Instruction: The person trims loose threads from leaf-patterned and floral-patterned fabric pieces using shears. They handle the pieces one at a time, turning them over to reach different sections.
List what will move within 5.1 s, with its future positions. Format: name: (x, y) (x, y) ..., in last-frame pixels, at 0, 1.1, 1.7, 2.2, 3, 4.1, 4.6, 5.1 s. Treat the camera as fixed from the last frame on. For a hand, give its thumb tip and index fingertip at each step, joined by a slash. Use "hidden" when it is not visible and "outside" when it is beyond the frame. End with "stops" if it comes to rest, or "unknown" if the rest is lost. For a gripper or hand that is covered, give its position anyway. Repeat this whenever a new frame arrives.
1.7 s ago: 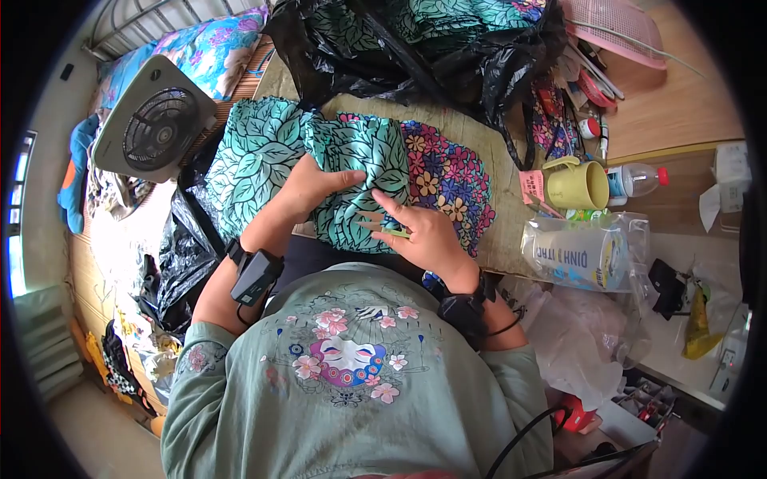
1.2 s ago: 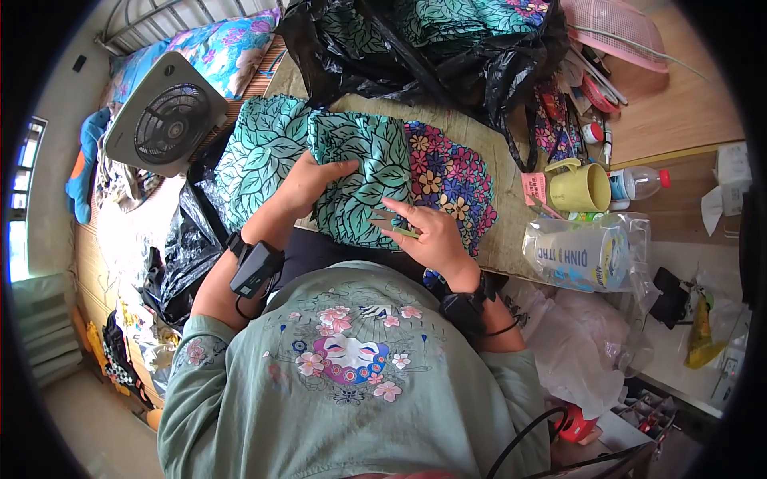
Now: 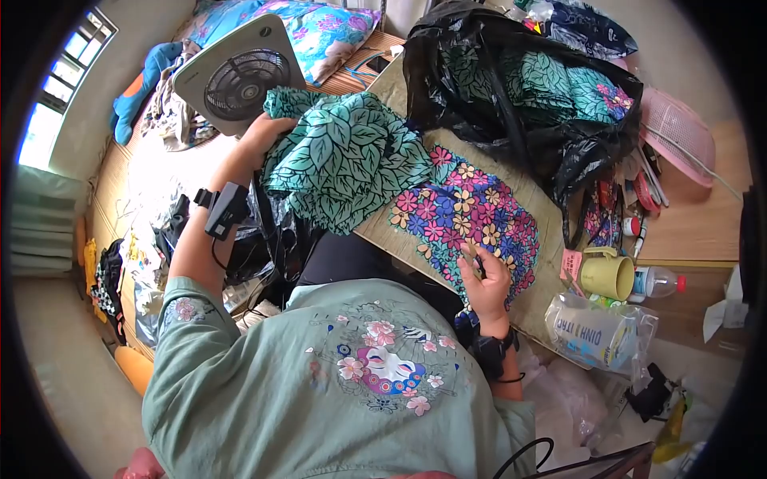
small yellow-green thread shears: (473, 261) (471, 261) (469, 262) (466, 263) (462, 263) (459, 265) (476, 244) (463, 225)
bunch of teal leaf-patterned fabric pieces: (326, 156) (348, 156) (348, 112) (343, 162) (348, 153) stops
left hand: (297, 119)/(306, 116) (320, 115)/(330, 117) (323, 70)/(343, 77) (289, 145)/(307, 150) (275, 172)/(263, 163) (433, 184)/(447, 176) (436, 216)/(448, 202) (433, 214)/(445, 201)
right hand: (459, 259)/(467, 244) (456, 261)/(463, 244) (453, 262)/(461, 245) (451, 263)/(459, 248) (450, 265)/(459, 247) (448, 269)/(456, 250) (468, 253)/(479, 228) (463, 237)/(469, 213)

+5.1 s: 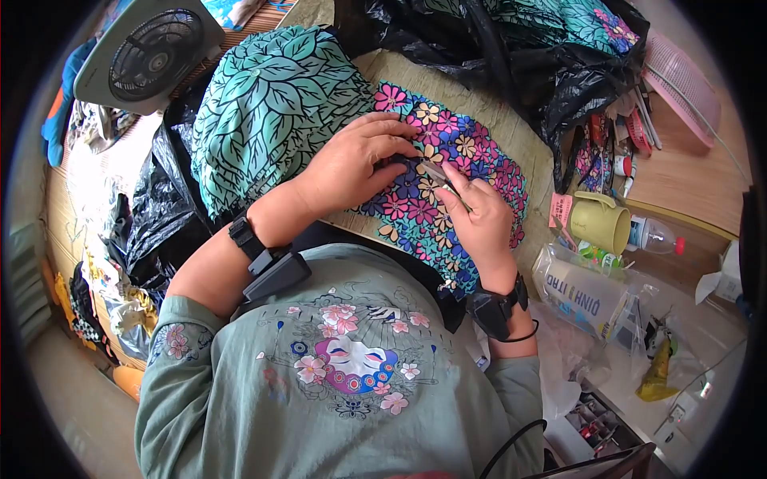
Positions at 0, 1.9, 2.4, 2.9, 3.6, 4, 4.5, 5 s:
small yellow-green thread shears: (440, 178) (437, 178) (441, 172) (436, 175) (505, 172) (492, 175) (477, 160) (487, 175)
floral and leaf-patterned fabric piece: (441, 165) (441, 165) (441, 165) (441, 165) (441, 165) (446, 179) (441, 162) (391, 148)
right hand: (440, 193)/(447, 163) (436, 188)/(440, 164) (442, 186)/(449, 160) (435, 185)/(438, 161) (495, 185)/(499, 172) (477, 170)/(489, 165) (456, 155)/(457, 156) (473, 174)/(480, 153)

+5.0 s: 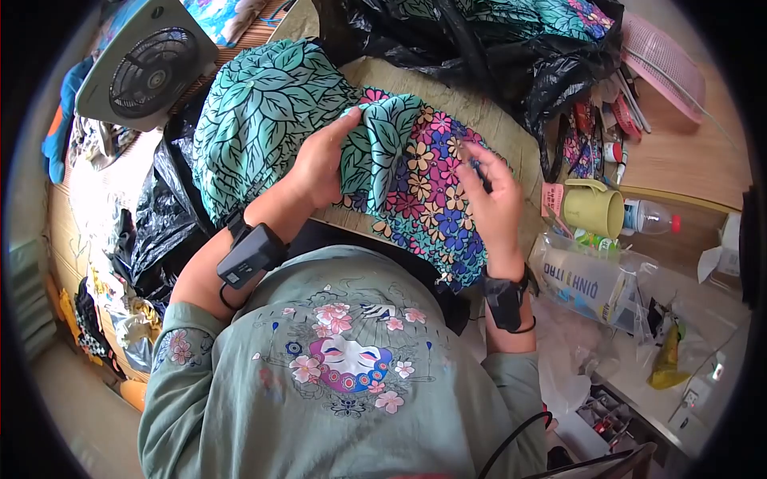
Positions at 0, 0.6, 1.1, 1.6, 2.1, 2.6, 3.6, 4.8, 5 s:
small yellow-green thread shears: (473, 165) (434, 174) (434, 170) (435, 164) (489, 168) (483, 163) (412, 117) (446, 181) (448, 178)
floral and leaf-patterned fabric piece: (379, 146) (373, 141) (371, 140) (372, 141) (373, 143) (380, 146) (364, 163) hidden hidden
floral and leaf-patterned fabric piece: (436, 189) (436, 189) (436, 189) (436, 189) (436, 189) (447, 184) (413, 159) (386, 148) (389, 147)
right hand: (459, 165)/(465, 146) (430, 181)/(433, 155) (432, 177)/(433, 155) (431, 171)/(433, 153) (478, 171)/(482, 155) (471, 168)/(480, 163) (393, 121)/(397, 125) (452, 201)/(456, 176) (455, 194)/(461, 170)

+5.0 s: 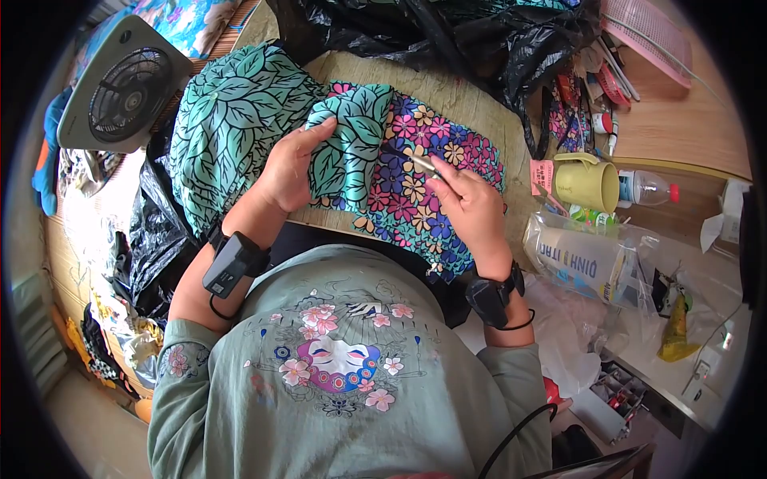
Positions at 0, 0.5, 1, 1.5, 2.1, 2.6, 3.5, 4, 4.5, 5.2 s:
small yellow-green thread shears: (428, 166) (485, 159) (452, 136) (441, 135) (446, 179) (500, 162) (389, 103) (465, 176) (448, 182) (451, 182)
floral and leaf-patterned fabric piece: (417, 186) (430, 182) (421, 172) (353, 145) (350, 145) (349, 145) (330, 165) hidden hidden hidden
floral and leaf-patterned fabric piece: hidden hidden hidden (422, 188) (422, 188) (439, 183) (380, 161) (363, 154) stops
right hand: (437, 181)/(441, 156) (474, 161)/(482, 157) (428, 132)/(430, 138) (419, 147)/(429, 123) (449, 187)/(456, 165) (488, 164)/(495, 161) (372, 108)/(375, 108) (461, 185)/(469, 156) (447, 193)/(451, 166) (448, 192)/(452, 168)

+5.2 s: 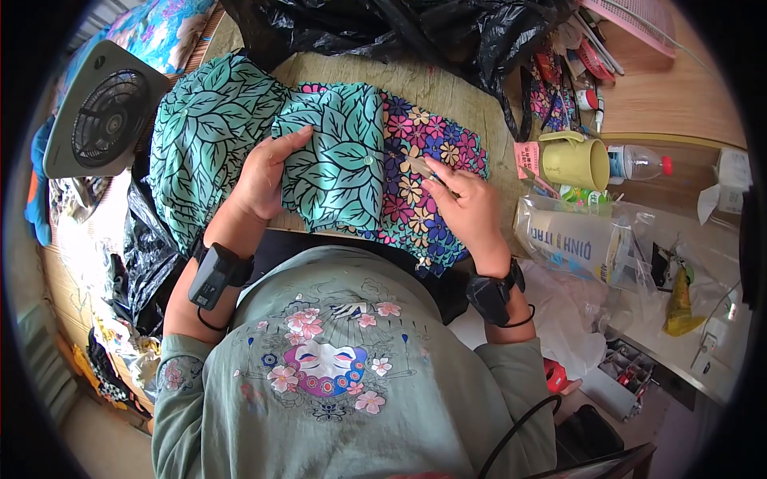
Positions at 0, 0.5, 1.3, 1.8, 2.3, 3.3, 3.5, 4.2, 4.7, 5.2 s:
small yellow-green thread shears: (430, 174) (431, 174) (431, 176) (443, 169) (426, 172) (481, 155) (494, 155) (487, 143) (478, 146) (472, 158)
floral and leaf-patterned fabric piece: (419, 187) (419, 187) (419, 187) (419, 187) (419, 187) (419, 187) (433, 180) stops
right hand: (428, 184)/(430, 159) (429, 186)/(432, 159) (426, 183)/(428, 158) (433, 180)/(437, 155) (426, 183)/(428, 157) (470, 160)/(479, 142) (482, 155)/(490, 145) (475, 143)/(490, 142) (470, 149)/(481, 150) (465, 162)/(474, 163)

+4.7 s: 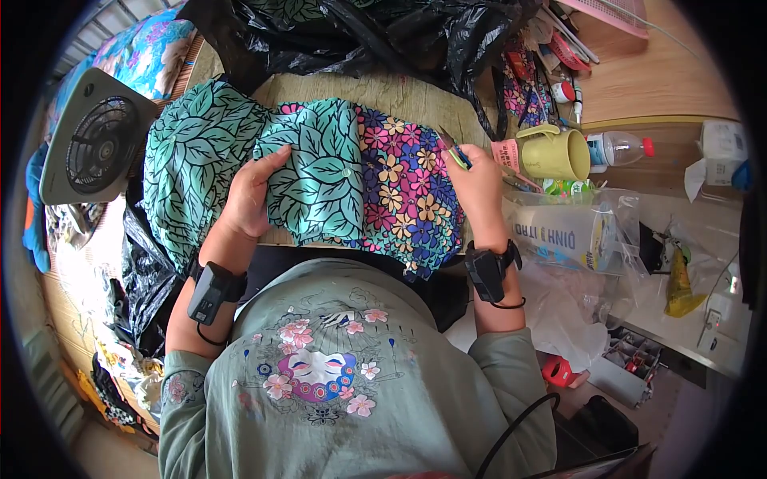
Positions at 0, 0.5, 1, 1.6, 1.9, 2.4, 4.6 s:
small yellow-green thread shears: (454, 150) (449, 162) (450, 164) (381, 142) (298, 161) (413, 183) (413, 188)
floral and leaf-patterned fabric piece: (411, 188) (411, 190) (410, 191) (384, 185) (311, 195) (317, 172) (318, 172)
left hand: (285, 149)/(310, 148) (284, 148)/(310, 148) (285, 147)/(313, 149) (285, 149)/(312, 149) (266, 144)/(300, 142) (291, 153)/(308, 148) (290, 151)/(310, 146)
right hand: (446, 154)/(458, 153) (442, 166)/(452, 166) (442, 169)/(450, 168) (355, 149)/(360, 150) (285, 174)/(293, 152) (417, 195)/(418, 168) (412, 198)/(409, 172)

